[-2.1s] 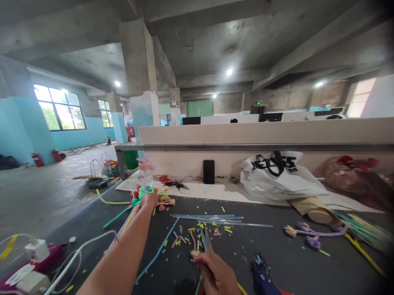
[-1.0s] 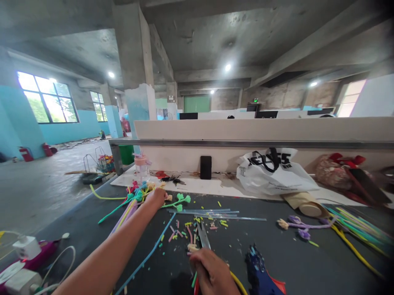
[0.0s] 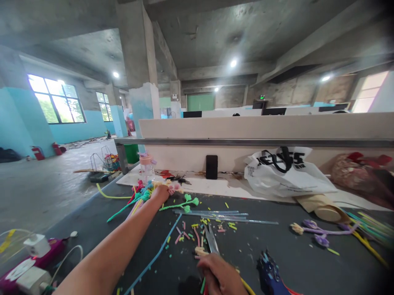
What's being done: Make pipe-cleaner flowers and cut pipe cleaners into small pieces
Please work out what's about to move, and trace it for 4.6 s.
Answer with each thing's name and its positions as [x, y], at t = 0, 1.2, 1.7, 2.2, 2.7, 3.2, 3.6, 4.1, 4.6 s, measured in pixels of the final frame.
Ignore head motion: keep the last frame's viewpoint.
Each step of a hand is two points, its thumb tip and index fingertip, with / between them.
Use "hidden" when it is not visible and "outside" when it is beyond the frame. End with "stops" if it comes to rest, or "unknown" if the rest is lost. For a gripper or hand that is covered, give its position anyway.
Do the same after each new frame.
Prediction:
pink pipe-cleaner flower: [175, 188] hidden [180, 191] [184, 193] [188, 196] [187, 201] stops
cream pipe-cleaner flower: [169, 183] hidden hidden [187, 191] [187, 191] [182, 192] [192, 234] [188, 242] [188, 242]
yellow pipe-cleaner flower: hidden hidden [157, 189] [157, 189] [157, 189] [157, 189] [157, 189] [169, 184] [178, 180]
right hand: [209, 270]/[200, 272] [208, 269]/[200, 273] [205, 268]/[200, 273] [205, 269]/[199, 273] [206, 268]/[199, 274] [206, 269]/[200, 276] [206, 267]/[202, 277] [207, 271]/[199, 276] [206, 273]/[199, 281]

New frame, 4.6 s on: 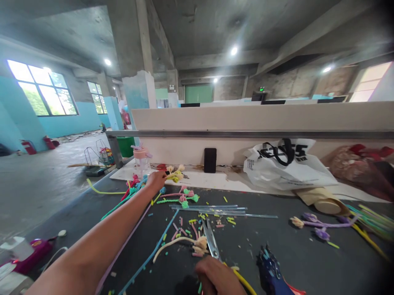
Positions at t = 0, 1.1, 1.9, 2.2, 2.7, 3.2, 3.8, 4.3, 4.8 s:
cream pipe-cleaner flower: [185, 239] [185, 239] [188, 246] [199, 256] [213, 252] [220, 258] [220, 267] [217, 259] [174, 285]
yellow pipe-cleaner flower: [174, 175] [182, 186] [176, 190] stops
short cream pipe-cleaner piece: hidden hidden hidden hidden [199, 254] [201, 250] [201, 255] [169, 246] [169, 246]
left hand: [167, 179]/[166, 176] [181, 195]/[181, 194] [199, 245]/[196, 242] [208, 251]/[204, 251] [202, 241]/[203, 238] [196, 260]/[198, 259] [195, 262]/[199, 265] [210, 285]/[208, 292] [162, 254]/[167, 262]
right hand: [204, 273]/[197, 282] [214, 257]/[208, 256] [225, 242]/[225, 240] [214, 251]/[214, 248] [223, 240]/[221, 241] [224, 241]/[223, 250] [221, 241]/[221, 252] [217, 243]/[217, 254] [203, 251]/[198, 243]

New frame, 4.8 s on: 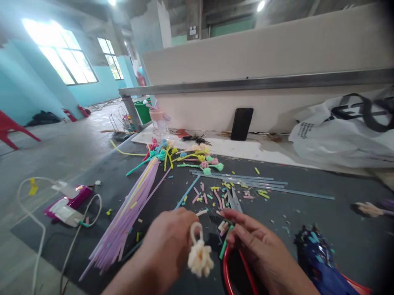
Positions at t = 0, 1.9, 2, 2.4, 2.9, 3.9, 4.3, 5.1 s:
cream pipe-cleaner flower: [198, 246] [168, 205] stops
long cream pipe cleaner: hidden hidden [256, 208] [263, 218] [267, 210] [255, 228] [215, 220] [205, 211]
right hand: [234, 225]/[225, 213] [236, 229]/[229, 223] [241, 231]/[233, 220] [265, 217]/[261, 220] [255, 216]/[248, 225] [249, 219]/[239, 216] [243, 274]/[229, 266] [269, 213]/[266, 201]

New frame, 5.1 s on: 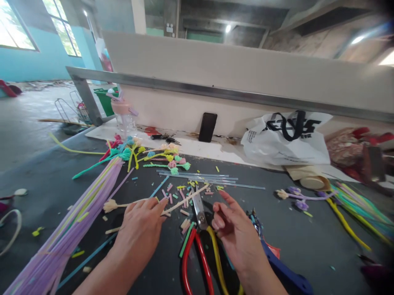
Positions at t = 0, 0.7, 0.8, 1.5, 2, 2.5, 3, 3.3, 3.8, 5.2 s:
red and yellow scissors: [201, 231] [201, 231] [196, 227] [194, 238] [198, 236] [198, 232] [212, 254] [238, 277] [253, 217] [217, 238]
long cream pipe cleaner: [167, 211] [163, 212] [163, 212] [163, 212] [163, 212] [163, 212] [176, 210] [178, 203] [161, 204] [116, 221]
bundle of mostly purple pastel pipe cleaners: [77, 220] [77, 220] [77, 220] [77, 220] [76, 199] [88, 205] [86, 215] stops
left hand: [162, 214]/[170, 206] [200, 254]/[191, 250] [206, 276]/[195, 254] [131, 207]/[131, 211] [73, 198]/[76, 183] [85, 229]/[107, 213] [172, 215]/[176, 209] [173, 206]/[184, 205] [168, 207]/[173, 201] [180, 188]/[180, 194]
right hand: [222, 205]/[221, 194] [200, 222]/[198, 209] [200, 220]/[198, 208] [216, 250]/[205, 226] [218, 248]/[207, 224] [216, 248]/[207, 226] [225, 263]/[212, 231] [235, 256]/[224, 236] [228, 203]/[227, 188] [213, 237]/[193, 236]

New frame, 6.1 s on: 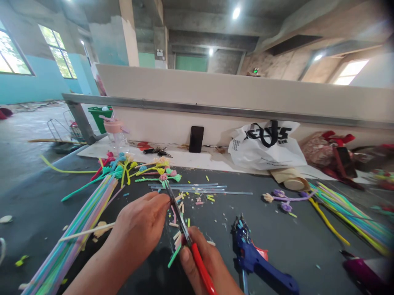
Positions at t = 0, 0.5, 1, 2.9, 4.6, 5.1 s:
long cream pipe cleaner: [111, 225] [111, 227] [107, 232] [108, 231] stops
left hand: [167, 205]/[167, 214] [166, 201]/[165, 215] [164, 202]/[166, 206] [162, 203]/[165, 209] [164, 202]/[164, 212] [162, 203]/[161, 214]

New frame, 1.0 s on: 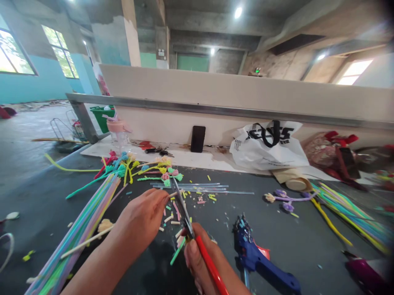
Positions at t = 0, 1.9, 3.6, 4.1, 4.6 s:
red and yellow scissors: [192, 233] hidden [188, 240] [189, 241] hidden
left hand: [167, 200]/[169, 204] [165, 201]/[168, 207] [167, 200]/[167, 210] [166, 201]/[164, 212] [164, 200]/[166, 208]

